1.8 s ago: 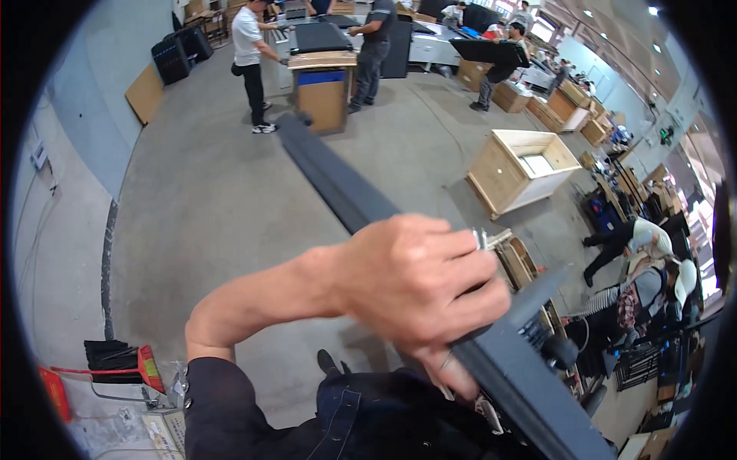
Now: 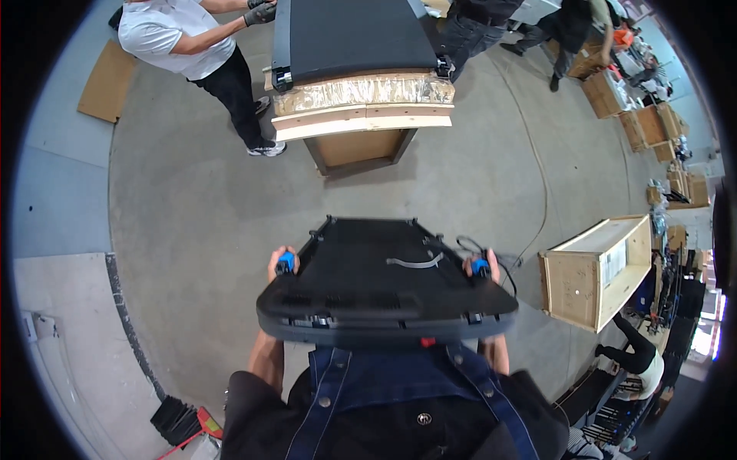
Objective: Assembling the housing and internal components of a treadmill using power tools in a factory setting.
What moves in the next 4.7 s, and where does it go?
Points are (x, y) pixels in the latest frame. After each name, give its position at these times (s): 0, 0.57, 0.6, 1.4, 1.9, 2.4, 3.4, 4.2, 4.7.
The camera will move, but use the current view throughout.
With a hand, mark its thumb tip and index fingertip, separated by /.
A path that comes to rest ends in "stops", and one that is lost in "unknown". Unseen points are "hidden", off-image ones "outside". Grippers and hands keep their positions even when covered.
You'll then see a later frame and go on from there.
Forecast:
assembled black treadmill: (382, 282) (402, 134) (391, 137) (440, 403) stops
left hand: (278, 248)/(291, 254) (267, 163)/(272, 158) (264, 162)/(270, 158) (359, 351)/(354, 350) (392, 425)/(389, 418) (402, 448)/(399, 446) outside outside outside
right hand: (490, 249)/(471, 265) (479, 162)/(467, 165) (474, 173)/(463, 177) (358, 413)/(353, 409) outside/(314, 459) outside outside outside outside

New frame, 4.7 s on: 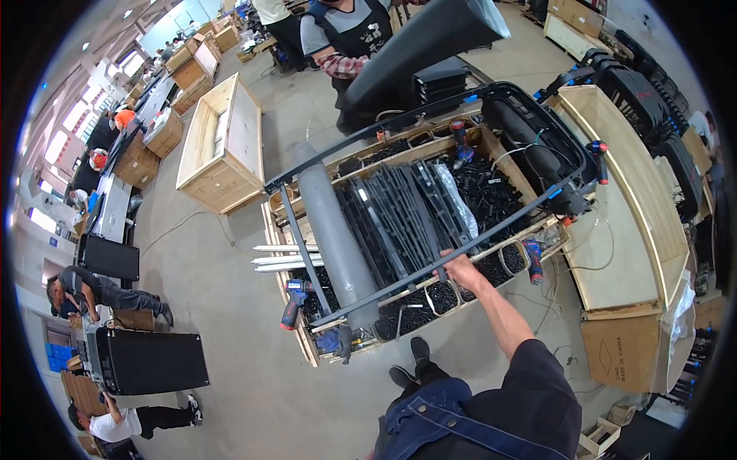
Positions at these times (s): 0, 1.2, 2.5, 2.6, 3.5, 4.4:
long black support bar: (426, 224) (497, 308) (456, 172) (447, 172) (454, 213) hidden
treadmill deck board with dark belt: (420, 52) (420, 52) (459, 180) (454, 180) (447, 165) (431, 174)
left hand: (365, 422)/(366, 419) (418, 256)/(424, 247) (379, 158)/(386, 150) (380, 158)/(385, 149) (416, 206)/(422, 204) (397, 255)/(407, 248)
right hand: (451, 258)/(448, 256) (548, 357)/(545, 348) (468, 204)/(461, 189) (462, 204)/(455, 190) (451, 213)/(445, 209) (566, 149)/(562, 155)

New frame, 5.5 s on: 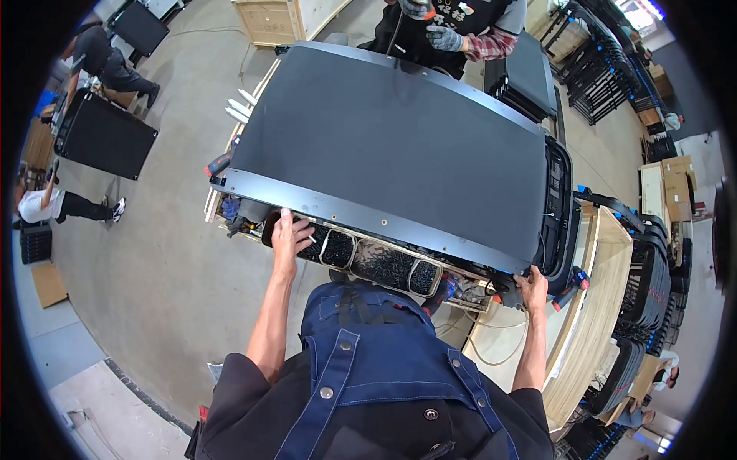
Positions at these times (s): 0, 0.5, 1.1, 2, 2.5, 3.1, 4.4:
treadmill deck board with dark belt: (389, 152) (398, 152) (405, 160) (392, 162) stops
black pneumatic driver with clear hose: hidden hidden hidden (521, 308) (563, 361) (520, 335) (485, 268)
left hand: (284, 209)/(298, 216) (285, 196)/(300, 199) (250, 184)/(269, 186) (331, 305)/(325, 311) (305, 252)/(300, 251) (311, 247)/(306, 246) (396, 263)/(404, 260)
right hand: (519, 278)/(525, 269) (520, 277)/(528, 280) (525, 281)/(530, 275) (523, 307)/(525, 309) (582, 369)/(574, 358) (549, 330)/(547, 305) (504, 256)/(510, 236)

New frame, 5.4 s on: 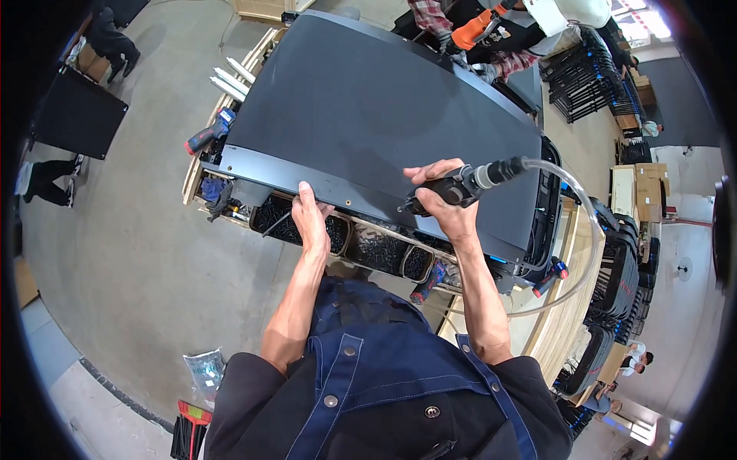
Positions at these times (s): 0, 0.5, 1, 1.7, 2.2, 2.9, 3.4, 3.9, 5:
black pneumatic driver with clear hose: (455, 189) (447, 197) (452, 187) (441, 209) (399, 165) (464, 216) (424, 160) (466, 211) (452, 175)
left hand: (300, 184)/(315, 186) (304, 184)/(319, 187) (307, 185)/(320, 188) (308, 186)/(321, 188) (306, 186)/(319, 190) (305, 185)/(315, 185) (306, 184)/(316, 181) (388, 206)/(389, 200) (387, 216)/(390, 218)
right hand: (415, 196)/(428, 174) (411, 201)/(416, 178) (419, 197)/(423, 174) (406, 208)/(416, 182) (380, 197)/(369, 169) (436, 211)/(448, 184) (397, 178)/(390, 159) (429, 215)/(436, 189) (426, 178)/(430, 153)

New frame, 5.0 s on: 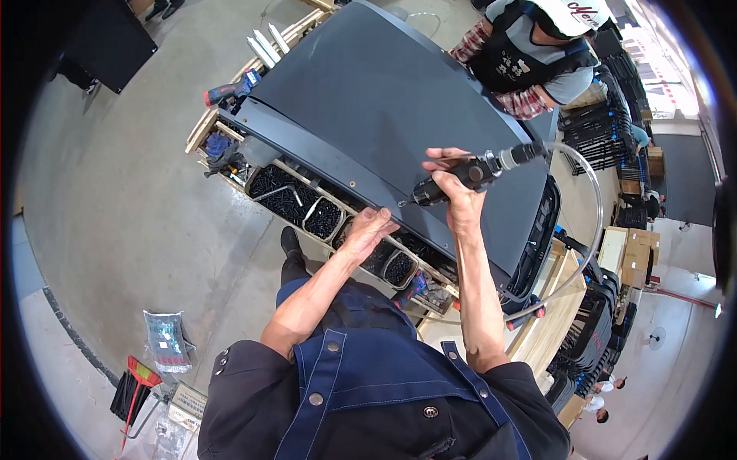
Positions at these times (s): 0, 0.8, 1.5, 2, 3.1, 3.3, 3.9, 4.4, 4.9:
black pneumatic driver with clear hose: (463, 178) (458, 157) (472, 163) (448, 187) (455, 204) stops
silver L-shaped socket wrench: (278, 191) (278, 191) (278, 191) (278, 191) (291, 201) (281, 262) (343, 288) (389, 276) (346, 268)
small metal nut: hidden hidden hidden hidden hidden hidden (372, 252) (393, 271) hidden
left hand: (386, 210)/(387, 213) (495, 156)/(479, 148) (483, 183)/(478, 161) (448, 196)/(439, 161) (286, 207)/(295, 195) (288, 243)/(299, 236) (365, 255)/(362, 251) (389, 274)/(387, 261) (368, 230)/(365, 236)
right hand: (437, 175)/(446, 153) (423, 152)/(447, 129) (422, 166)/(431, 161) (404, 191)/(412, 168) (325, 235)/(329, 231) (327, 234)/(329, 231) (383, 255)/(375, 249) (403, 272)/(394, 263) (429, 225)/(453, 193)

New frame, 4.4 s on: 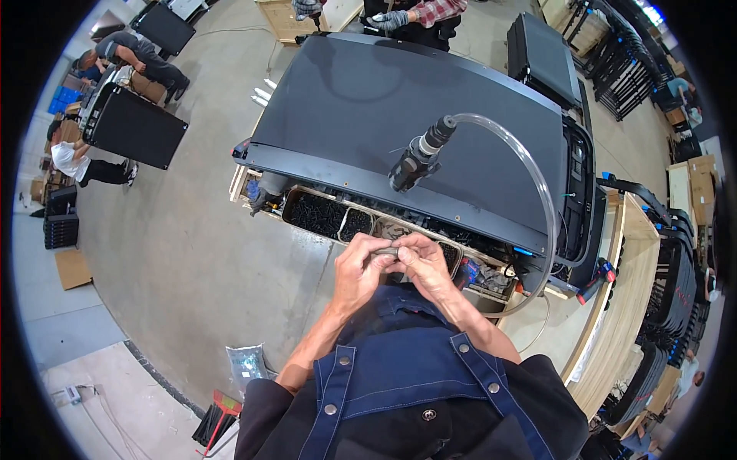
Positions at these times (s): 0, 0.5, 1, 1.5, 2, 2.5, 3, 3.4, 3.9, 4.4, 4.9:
black pneumatic driver with clear hose: (418, 159) (417, 164) (387, 164) (391, 162) (396, 161) (419, 164) (495, 225) (550, 362) (552, 304) stops
silver L-shaped socket wrench: (381, 254) (370, 264) (385, 234) (384, 234) (386, 236) (356, 224) (324, 212) stops
left hand: (389, 254)/(384, 242) (386, 224)/(386, 231) (407, 192)/(409, 197) (402, 191)/(405, 191) (405, 198)/(408, 198) (351, 228)/(350, 221) (382, 202)/(393, 208) (377, 189)/(389, 189) (377, 267)/(378, 272) (392, 251)/(387, 247) (405, 252)/(403, 238)
right hand: (403, 250)/(395, 244) (413, 197)/(429, 160) (381, 193)/(401, 164) (388, 179)/(404, 156) (388, 184)/(410, 145) (404, 163)/(422, 140) (492, 215)/(515, 200) (557, 351)/(555, 358) (543, 303)/(552, 301) (528, 329)/(522, 327) (507, 294)/(514, 290)

